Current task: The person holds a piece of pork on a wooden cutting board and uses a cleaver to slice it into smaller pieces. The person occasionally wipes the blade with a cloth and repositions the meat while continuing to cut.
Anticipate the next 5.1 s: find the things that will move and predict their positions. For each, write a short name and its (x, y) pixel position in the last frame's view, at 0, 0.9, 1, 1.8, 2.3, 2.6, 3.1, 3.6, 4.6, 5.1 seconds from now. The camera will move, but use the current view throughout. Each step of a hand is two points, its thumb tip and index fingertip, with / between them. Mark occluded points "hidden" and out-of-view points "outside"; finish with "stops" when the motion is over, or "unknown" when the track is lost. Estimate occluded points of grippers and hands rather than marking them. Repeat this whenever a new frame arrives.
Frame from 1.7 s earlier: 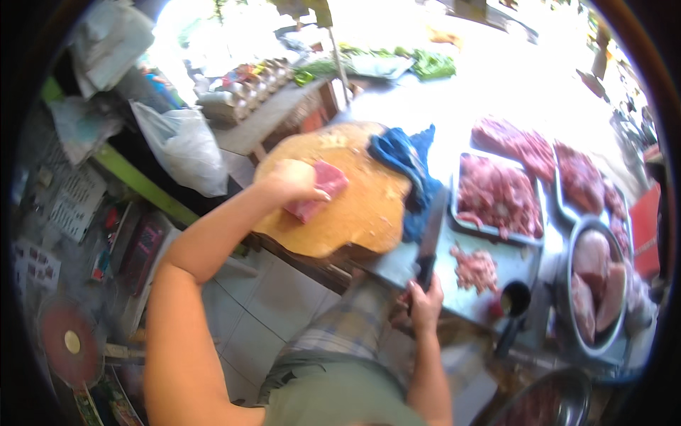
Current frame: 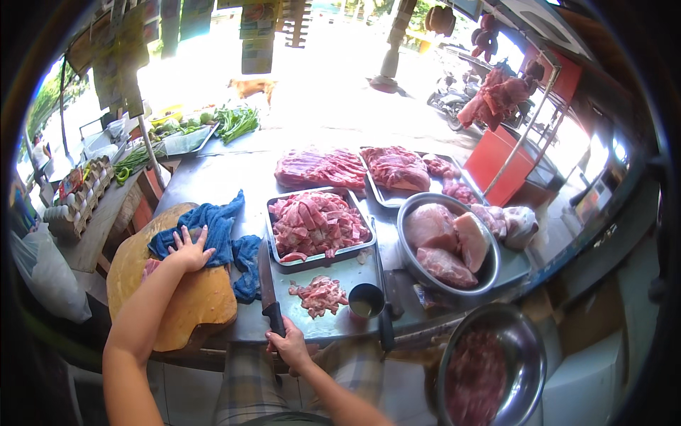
large black-handled knife: (268, 290) (273, 290) (272, 289) (272, 289) (272, 295) (270, 290) (277, 313) (271, 290) stops
blue cloth: (213, 236) (224, 250) (224, 251) (216, 274) (220, 275) (219, 271) (219, 271) (219, 265) (225, 246) (221, 251)
left hand: (215, 252)/(204, 227) (210, 242)/(217, 235) (211, 249)/(220, 242) (226, 289)/(225, 273) (197, 241)/(196, 238) (225, 223)/(226, 221) (308, 273)/(317, 267) (247, 297)/(232, 264) (240, 256)/(237, 231) (208, 295)/(204, 288)

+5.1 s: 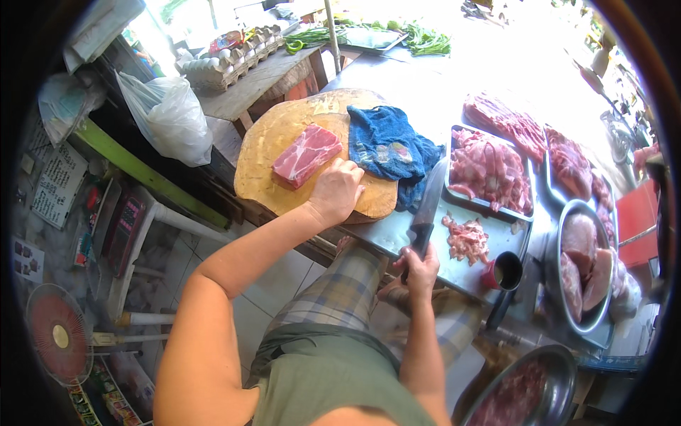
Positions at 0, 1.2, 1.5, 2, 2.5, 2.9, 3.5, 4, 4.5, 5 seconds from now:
large black-handled knife: (428, 208) (426, 193) (427, 194) (426, 206) (427, 208) (428, 206) (429, 210) (429, 210) stops
left hand: (363, 184)/(362, 175) (465, 225)/(462, 222) (464, 228)/(470, 222) (404, 189)/(402, 180) (300, 188)/(283, 150) (298, 181)/(288, 147) (330, 163)/(325, 120) (299, 147)/(308, 116) (280, 163)/(317, 130) (305, 172)/(294, 143)
right hand: (406, 248)/(410, 240) (399, 246)/(403, 240) (399, 246)/(403, 242) (400, 246)/(407, 238) (404, 247)/(410, 238) (404, 247)/(411, 237) (406, 248)/(413, 240) (408, 250)/(414, 241) (409, 249)/(427, 230) (408, 248)/(429, 227)

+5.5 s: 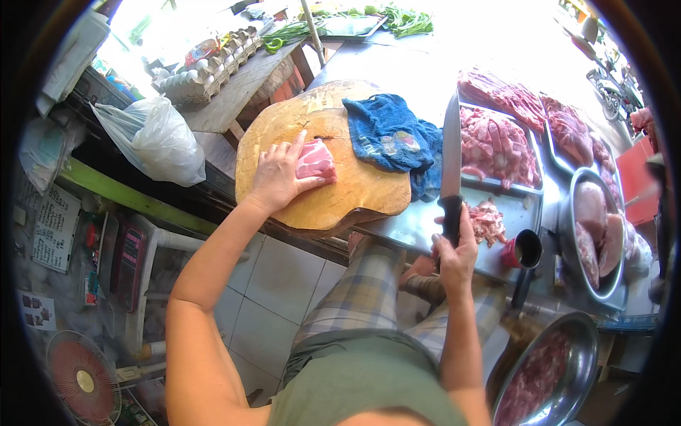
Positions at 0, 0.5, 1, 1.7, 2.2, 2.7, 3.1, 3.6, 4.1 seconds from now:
large black-handled knife: (451, 170) (354, 160) (345, 164) (340, 166) (341, 158) (337, 155) (342, 164) (342, 174) (341, 177)
left hand: (323, 181)/(301, 132) (323, 165)/(321, 147) (321, 167)/(322, 148) (313, 170)/(318, 150) (313, 184)/(307, 146) (318, 182)/(306, 149) (319, 181)/(315, 151) (312, 182)/(310, 154) (310, 180)/(308, 153)
right hand: (437, 239)/(455, 202) (378, 234)/(386, 190) (379, 255)/(377, 199) (370, 241)/(369, 191) (364, 228)/(365, 178) (363, 220)/(362, 171) (363, 217)/(369, 178) (361, 234)/(369, 192) (362, 242)/(366, 195)

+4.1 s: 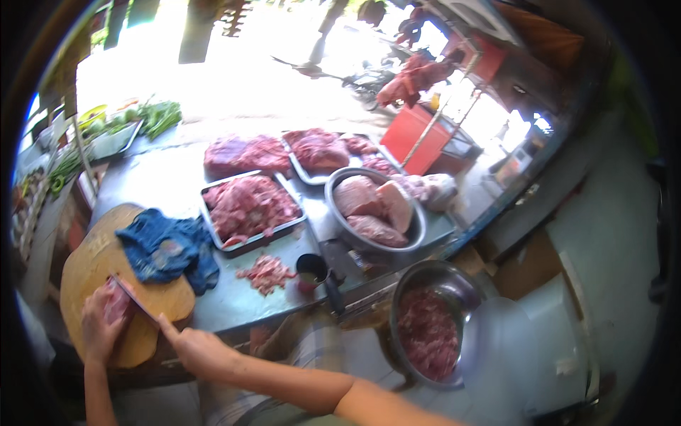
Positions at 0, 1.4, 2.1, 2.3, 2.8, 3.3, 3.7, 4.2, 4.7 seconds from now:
block of raw pork: (113, 305) (117, 314) (117, 314) (112, 315) (113, 311) (119, 302) (119, 302) (120, 308) (129, 304)
large black-handled knife: (140, 305) (187, 270) (258, 233) (220, 258) (166, 300) (158, 302) (155, 304) (160, 305) (152, 299)
left hand: (123, 319)/(110, 295) (137, 278)/(135, 272) (173, 249)/(172, 230) (123, 313)/(109, 269) (117, 324)/(100, 283) (117, 329)/(97, 287) (120, 325)/(101, 285) (119, 307)/(100, 292) (129, 302)/(109, 285)
right hand: (187, 349)/(166, 309) (216, 313)/(213, 276) (270, 289)/(277, 253) (244, 308)/(243, 269) (205, 343)/(192, 304) (206, 357)/(187, 319) (208, 356)/(184, 314) (205, 345)/(187, 311) (199, 346)/(178, 315)

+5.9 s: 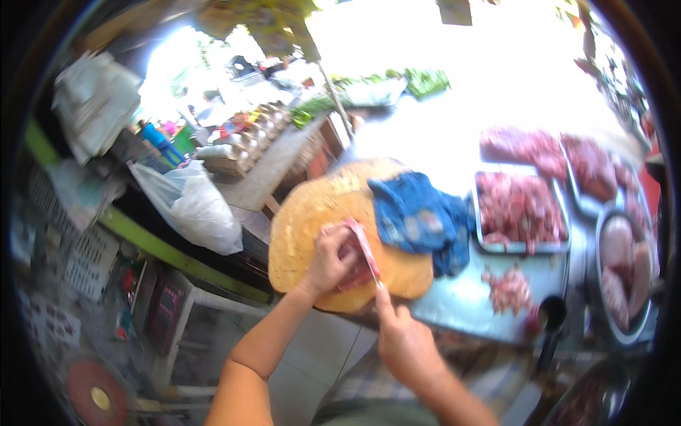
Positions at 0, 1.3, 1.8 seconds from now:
large black-handled knife: (367, 253) (358, 238) (360, 238)
right hand: (386, 328)/(385, 287) (378, 293)/(376, 259) (373, 297)/(375, 259)

